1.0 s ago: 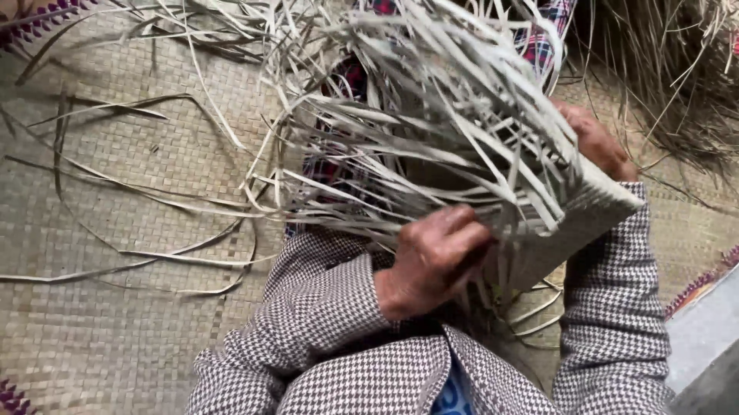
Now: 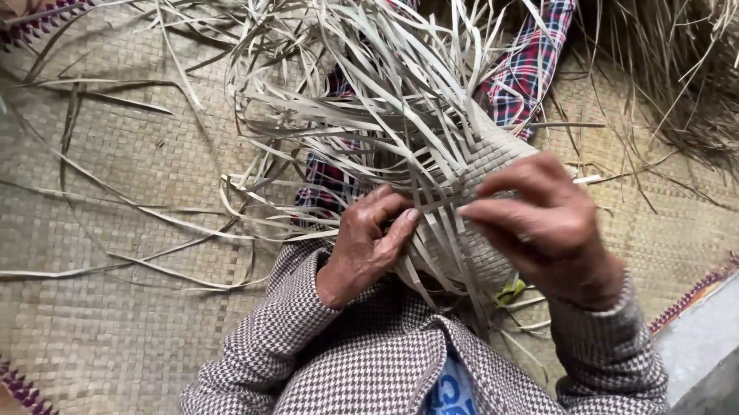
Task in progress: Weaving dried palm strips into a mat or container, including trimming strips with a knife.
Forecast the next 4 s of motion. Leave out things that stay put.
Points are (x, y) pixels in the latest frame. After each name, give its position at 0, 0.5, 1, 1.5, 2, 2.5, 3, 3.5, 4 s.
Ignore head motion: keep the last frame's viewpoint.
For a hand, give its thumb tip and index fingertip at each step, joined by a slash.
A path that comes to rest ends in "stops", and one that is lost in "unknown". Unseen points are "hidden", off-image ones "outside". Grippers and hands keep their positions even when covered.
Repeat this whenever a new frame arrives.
partly woven palm basket: (479, 190) (482, 185) (485, 179) (485, 179) (479, 181) (469, 173) (471, 173) (469, 173) (463, 170)
left hand: (418, 214)/(411, 220) (419, 223)/(421, 225) (424, 226)/(415, 233) (420, 236)/(427, 222) (413, 217)/(418, 209) (406, 208)/(406, 214) (407, 208)/(410, 208) (404, 209)/(408, 212) (404, 202)/(409, 199)
right hand: (473, 211)/(473, 210) (439, 213)/(438, 207) (375, 196)/(394, 200) (402, 186)/(426, 199) (423, 187)/(388, 172) (452, 215)/(439, 192) (413, 195)/(413, 191) (395, 179)/(376, 174) (398, 197)/(394, 196)

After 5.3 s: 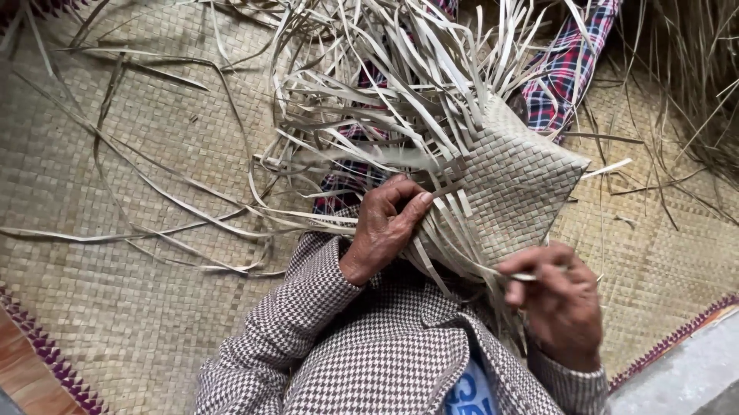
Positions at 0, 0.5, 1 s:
right hand: (541, 268)/(541, 274) (594, 333)/(620, 337) (444, 224)/(467, 224)

